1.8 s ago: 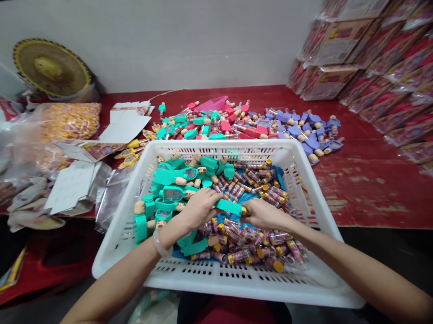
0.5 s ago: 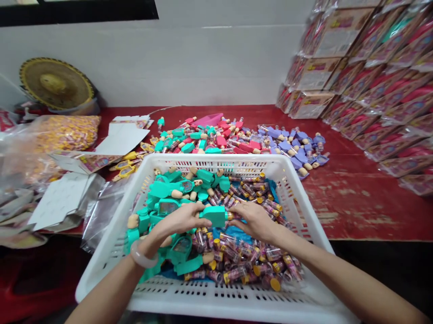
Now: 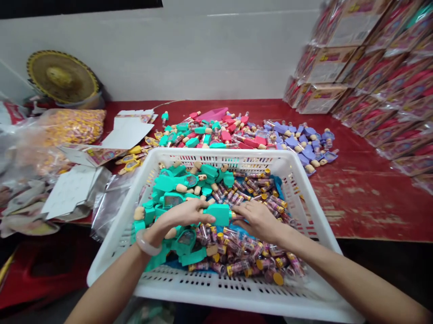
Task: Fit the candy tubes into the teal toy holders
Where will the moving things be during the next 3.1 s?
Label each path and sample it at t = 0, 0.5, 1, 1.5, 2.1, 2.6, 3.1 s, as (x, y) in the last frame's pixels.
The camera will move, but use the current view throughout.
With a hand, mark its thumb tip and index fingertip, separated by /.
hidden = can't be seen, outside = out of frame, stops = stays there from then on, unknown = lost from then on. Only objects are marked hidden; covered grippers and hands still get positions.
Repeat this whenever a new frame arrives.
teal toy holder: (219, 214) (218, 211) (223, 211) (220, 210) (234, 224) (232, 221) (228, 217)
yellow-capped candy tube: (237, 216) (235, 214) (239, 215) (238, 207) (248, 226) hidden hidden
left hand: (216, 220)/(206, 216) (213, 220)/(217, 197) (209, 208)/(221, 200) (218, 220)/(217, 211) (224, 222)/(230, 216) (233, 233)/(219, 242) (226, 230)/(225, 220)
right hand: (233, 221)/(232, 213) (232, 216)/(231, 214) (233, 212)/(238, 225) (242, 210)/(234, 206) (240, 236)/(251, 235) (246, 210)/(245, 211) (244, 208)/(243, 210)

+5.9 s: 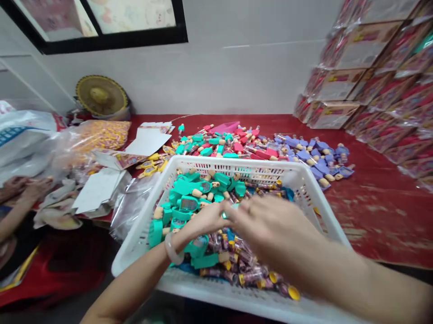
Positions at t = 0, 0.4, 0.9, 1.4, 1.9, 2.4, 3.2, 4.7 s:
right hand: (244, 229)/(223, 213) (254, 226)/(257, 227) (261, 213)/(256, 213) (260, 211)/(256, 209) (261, 208)/(256, 208) (261, 207)/(257, 207) (264, 220)/(260, 220) (260, 222)/(257, 222)

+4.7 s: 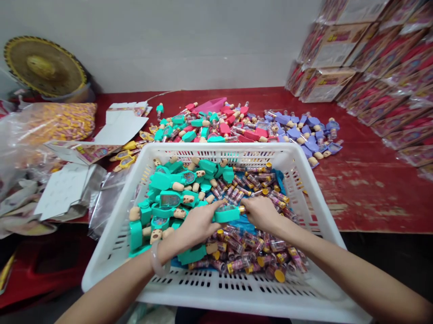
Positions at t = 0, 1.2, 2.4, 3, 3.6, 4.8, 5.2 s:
teal toy holder: (226, 214) (228, 219) (225, 217) (226, 218) (226, 114) (239, 114) (239, 114)
teal toy holder: hidden hidden hidden hidden hidden (225, 201) (227, 215)
yellow-capped candy tube: (244, 210) (244, 220) (241, 212) (244, 222) hidden hidden hidden
left hand: (220, 224)/(226, 208) (211, 218)/(225, 206) unknown
right hand: (248, 210)/(246, 210) (244, 224)/(248, 226) (247, 208)/(246, 210) (247, 238)/(249, 232) (235, 165)/(235, 161) (243, 213)/(239, 208) (247, 214)/(246, 212)

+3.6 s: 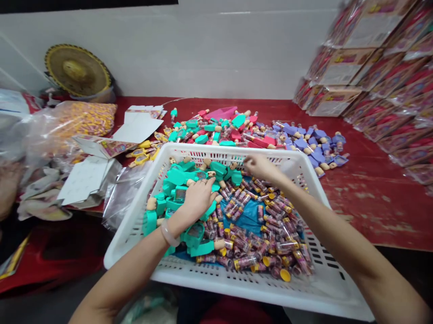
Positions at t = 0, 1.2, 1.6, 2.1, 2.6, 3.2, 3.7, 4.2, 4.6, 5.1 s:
teal toy holder: (238, 121) (249, 121) stops
teal toy holder: hidden (237, 198) (237, 212) (241, 223) (241, 225) (240, 218) (210, 136) hidden hidden hidden
teal toy holder: hidden hidden hidden hidden hidden hidden hidden hidden (203, 174) (235, 171)
yellow-capped candy tube: hidden (254, 204) (253, 212) (255, 220) (256, 229) (255, 222) (209, 124) hidden hidden hidden
left hand: (217, 192)/(215, 179) (231, 193)/(223, 194) (241, 220)/(235, 211) (246, 223)/(235, 230) (244, 233)/(241, 219) (235, 226)/(240, 213) (221, 156)/(212, 141) (227, 181)/(221, 177) (209, 179)/(207, 176) (224, 169)/(220, 166)
right hand: (246, 167)/(245, 164) (253, 211)/(248, 206) (255, 213)/(254, 212) (256, 220)/(255, 220) (254, 235)/(258, 235) (250, 235)/(259, 234) (258, 194)/(258, 190) (252, 199)/(248, 191) (252, 196)/(252, 193) (252, 192)/(255, 184)

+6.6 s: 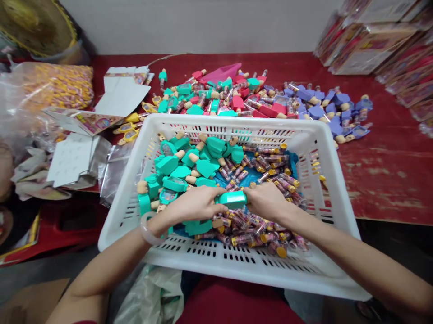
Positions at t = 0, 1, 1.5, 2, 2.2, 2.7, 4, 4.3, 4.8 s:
teal toy holder: (232, 200) (233, 191) (242, 114) hidden hidden hidden hidden hidden hidden
teal toy holder: hidden hidden hidden (196, 194) (211, 202) (239, 192) (238, 200) (238, 204) (236, 212)
yellow-capped candy tube: (249, 197) (251, 197) (261, 132) hidden hidden hidden hidden hidden hidden
yellow-capped candy tube: hidden hidden hidden (245, 182) (243, 185) (244, 193) (251, 199) hidden hidden
left hand: (226, 207)/(227, 203) (223, 194)/(227, 181) (205, 196)/(202, 184) (196, 206)/(193, 195) (221, 198)/(219, 185) (239, 201)/(232, 200) (243, 203)/(238, 200) (244, 206)/(236, 210) (244, 211)/(236, 211)
right hand: (248, 201)/(248, 201) (240, 209)/(255, 209) (259, 153)/(256, 148) (248, 186)/(247, 178) (246, 192)/(239, 184) (247, 193)/(249, 196) (252, 199)/(252, 199) (252, 198)/(252, 202) (250, 205)/(252, 205)

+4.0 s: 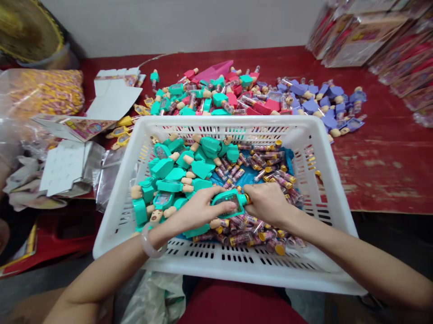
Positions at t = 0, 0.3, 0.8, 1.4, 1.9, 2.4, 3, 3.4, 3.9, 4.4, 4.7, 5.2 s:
teal toy holder: (228, 204) (226, 209) (226, 218) (224, 222) (223, 222) (242, 221) (244, 273) (237, 269) (241, 278) (239, 89) stops
teal toy holder: hidden hidden hidden hidden hidden hidden (210, 200) (210, 200) (210, 200) (214, 198) (213, 198) (217, 179)
yellow-capped candy tube: (248, 199) hidden hidden hidden hidden (254, 204) (254, 230) (249, 219) (254, 231) hidden hidden hidden
yellow-capped candy tube: hidden hidden hidden hidden hidden hidden hidden hidden hidden hidden (233, 192) (242, 176)
left hand: (238, 204)/(234, 201) (239, 207)/(232, 211) (240, 211)/(232, 212) (239, 210)/(230, 218) (239, 211)/(229, 217) (226, 212)/(237, 199) (248, 253)/(244, 237) (239, 243)/(236, 232) (222, 225)/(239, 214) (213, 206)/(216, 194) (213, 198)/(215, 196) (210, 178)/(205, 176)
right hand: (248, 199)/(249, 198) (248, 198)/(249, 202) (247, 204)/(249, 205) (246, 203)/(247, 202) (246, 204)/(246, 204) (246, 210)/(254, 212) (259, 230)/(260, 230) (254, 221)/(254, 223) (250, 246)/(259, 244) (243, 133)/(241, 134) (237, 195)/(233, 194) (246, 185)/(243, 173)

